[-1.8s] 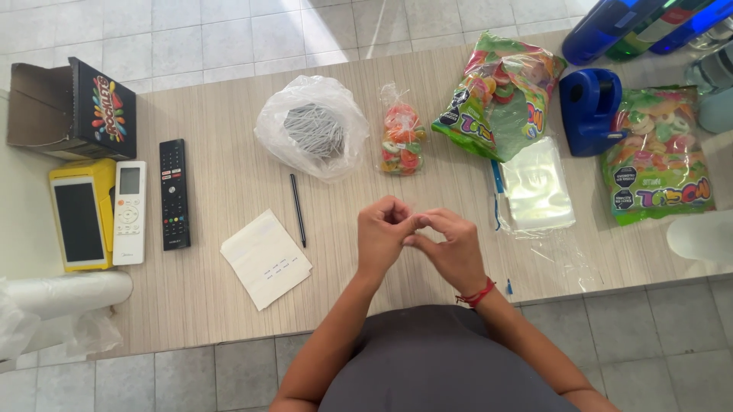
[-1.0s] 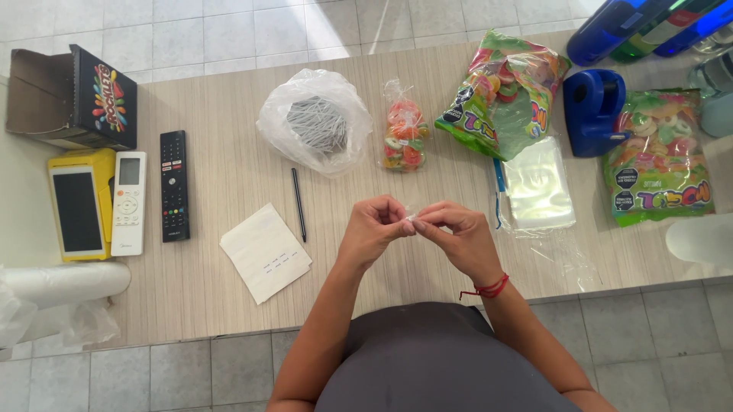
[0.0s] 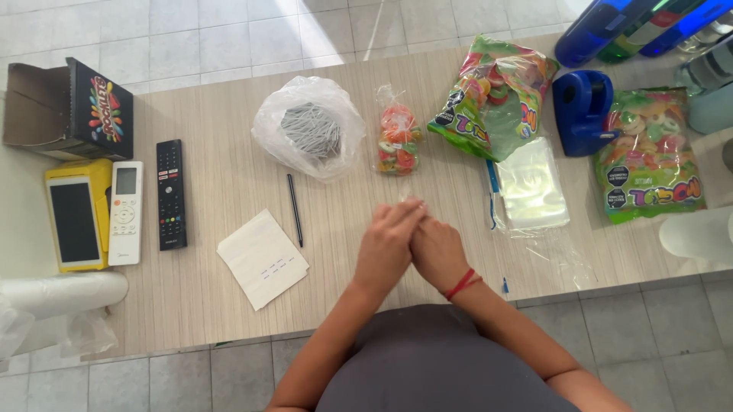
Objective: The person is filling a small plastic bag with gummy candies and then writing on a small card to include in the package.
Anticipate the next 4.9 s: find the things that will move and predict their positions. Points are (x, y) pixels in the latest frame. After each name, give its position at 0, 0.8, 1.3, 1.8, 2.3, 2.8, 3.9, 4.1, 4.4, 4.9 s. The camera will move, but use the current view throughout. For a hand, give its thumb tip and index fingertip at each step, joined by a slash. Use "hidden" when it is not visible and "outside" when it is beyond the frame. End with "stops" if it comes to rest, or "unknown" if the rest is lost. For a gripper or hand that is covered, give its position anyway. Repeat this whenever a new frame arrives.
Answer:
red, white and yellow gummy rings: hidden hidden hidden hidden (488, 109) (494, 118) (458, 193) (432, 208) (449, 198) (419, 217)
left hand: (407, 226)/(425, 211) (399, 221)/(411, 203) (397, 224)/(411, 207) (408, 218)/(422, 207) (411, 218)/(421, 209) (432, 200)/(422, 200) (413, 193)/(406, 196) (423, 201)/(419, 199) (411, 214)/(420, 193) (408, 219)/(423, 199)
right hand: (419, 234)/(409, 229) (435, 226)/(419, 225) (478, 102)/(485, 73) (476, 108)/(484, 103) (476, 125)/(482, 117) (489, 124)/(502, 103) (463, 202)/(455, 174) (435, 213)/(421, 192) (454, 206)/(443, 184) (421, 226)/(413, 203)

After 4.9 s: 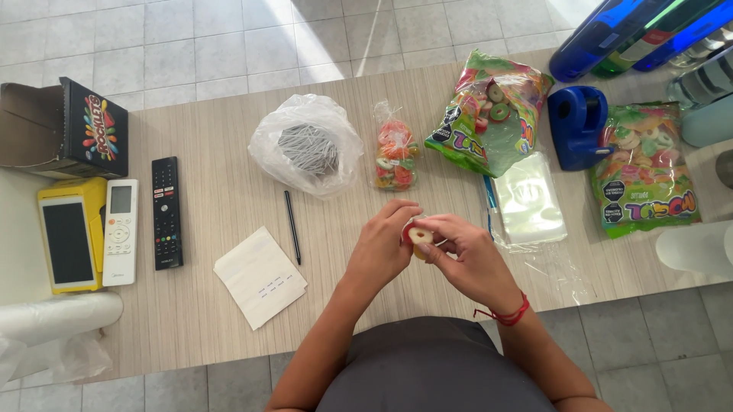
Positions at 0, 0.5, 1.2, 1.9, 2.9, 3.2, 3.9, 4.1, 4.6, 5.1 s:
small clear plastic bag: (417, 236) (422, 231) (419, 232) (423, 226) (428, 229) (426, 227) (433, 224) stops
red gummy ring: hidden hidden (481, 124) (478, 144) (433, 216) (439, 214) hidden hidden hidden hidden
green and white gummy ring: hidden hidden (500, 110) (500, 110) (500, 110) (500, 110) (500, 110) (495, 123) (482, 153) (450, 214)
left hand: (407, 237)/(422, 217) (414, 240)/(428, 213) (409, 231)/(422, 205) (431, 221)/(430, 202) (432, 211)/(434, 217) (420, 222)/(431, 204) (422, 224)/(438, 205) (420, 227)/(439, 208) (424, 220)/(437, 199) (439, 224)/(439, 205)
right hand: (420, 246)/(412, 223) (422, 235)/(425, 216) (485, 169)/(480, 168) (478, 143)/(487, 145) (437, 225)/(435, 222) (434, 227)/(437, 221) (494, 146)/(486, 132) (499, 122)/(496, 110) (473, 157)/(481, 137) (439, 228)/(443, 205)

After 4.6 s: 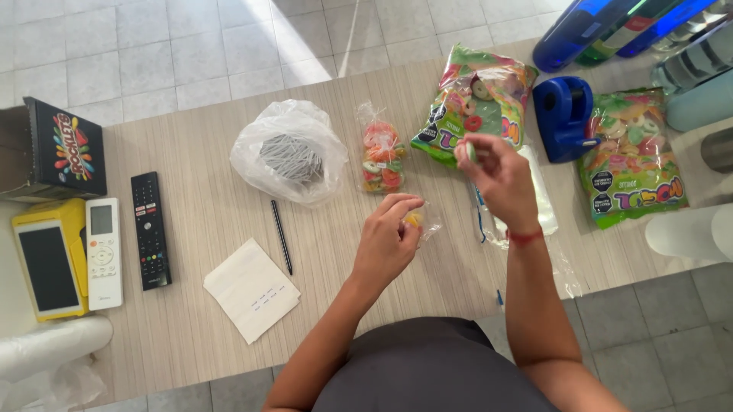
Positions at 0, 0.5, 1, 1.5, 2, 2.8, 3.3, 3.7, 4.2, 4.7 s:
green and white gummy ring: (467, 152) (438, 218) (462, 209) (427, 226) (411, 220) (411, 220) hidden hidden hidden hidden
red and yellow gummy ring: (472, 122) (472, 122) (472, 122) (472, 122) (472, 122) (467, 142) (407, 220) (408, 222) (408, 221) hidden
left hand: (412, 225)/(424, 203) (428, 228)/(427, 209) (416, 215)/(419, 216) (408, 226)/(419, 206) (404, 230)/(419, 204) stops
right hand: (458, 157)/(465, 136) (428, 232)/(431, 209) (463, 206)/(450, 201) (424, 234)/(418, 225) (484, 141)/(476, 127) (460, 145)/(471, 132) (441, 211)/(442, 193) (459, 102)/(461, 87) (467, 128)/(470, 120) (413, 228)/(417, 205)

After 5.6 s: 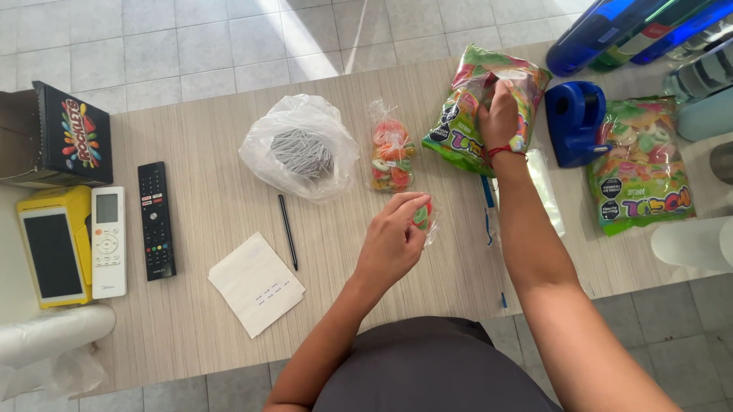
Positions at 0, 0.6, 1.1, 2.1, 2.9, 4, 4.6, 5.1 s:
green gummy ring: (420, 214) (420, 216) (421, 214) (424, 234) hidden hidden hidden hidden
orange and yellow gummy rings: hidden hidden (494, 134) (434, 212) (435, 214) (434, 211) hidden hidden
left hand: (410, 229)/(430, 200) (413, 231)/(432, 203) (430, 222)/(430, 198) (425, 207)/(429, 220) (427, 204)/(430, 225) (416, 200)/(423, 221) (435, 230)/(440, 224) (439, 231)/(444, 223)
right hand: (482, 104)/(490, 89) (483, 118)/(488, 112) (511, 121)/(505, 116) (442, 224)/(439, 220) (439, 234)/(430, 226) (452, 216)/(453, 217) (484, 120)/(505, 94) (468, 103)/(464, 81)

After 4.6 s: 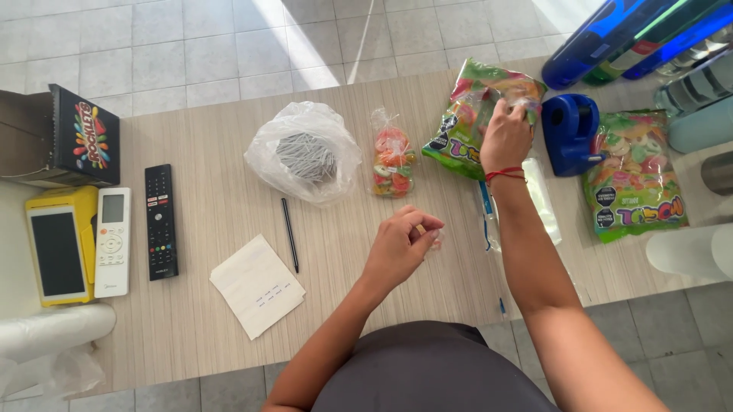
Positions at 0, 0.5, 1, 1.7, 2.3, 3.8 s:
yellow and pink gummy ring: hidden hidden hidden (449, 226) (427, 227) (426, 225)
left hand: (436, 233)/(440, 227) (440, 234)/(445, 226) (443, 232)/(446, 226) (420, 234)/(445, 217) (415, 236)/(440, 208) (413, 234)/(437, 207)
right hand: (483, 129)/(503, 105) (468, 113)/(464, 92) (464, 121)/(470, 110) (446, 224)/(458, 220) (480, 168)/(472, 162) (434, 226)/(446, 214)

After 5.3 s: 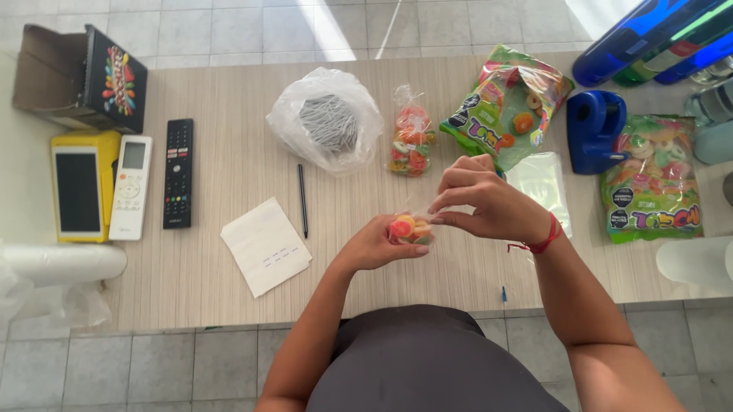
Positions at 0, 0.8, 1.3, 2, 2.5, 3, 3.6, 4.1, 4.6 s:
small clear plastic bag: (410, 229) (384, 246) (384, 241) (354, 248) (353, 250) (349, 246) (346, 236) stops
left hand: (425, 255)/(426, 238) (384, 233)/(393, 234) (402, 269)/(403, 234) (350, 222)/(363, 219) (355, 223)/(362, 227) (358, 222)/(354, 226) (348, 210)/(345, 211) (338, 209)/(338, 210) (342, 211)/(341, 201)
right hand: (430, 220)/(435, 217) (383, 222)/(363, 197) (379, 207)/(356, 213) (341, 132)/(340, 136) (344, 128)/(341, 132) (331, 125)/(324, 127) (338, 127)/(336, 128) (337, 123)/(335, 125) (364, 166)/(366, 173)

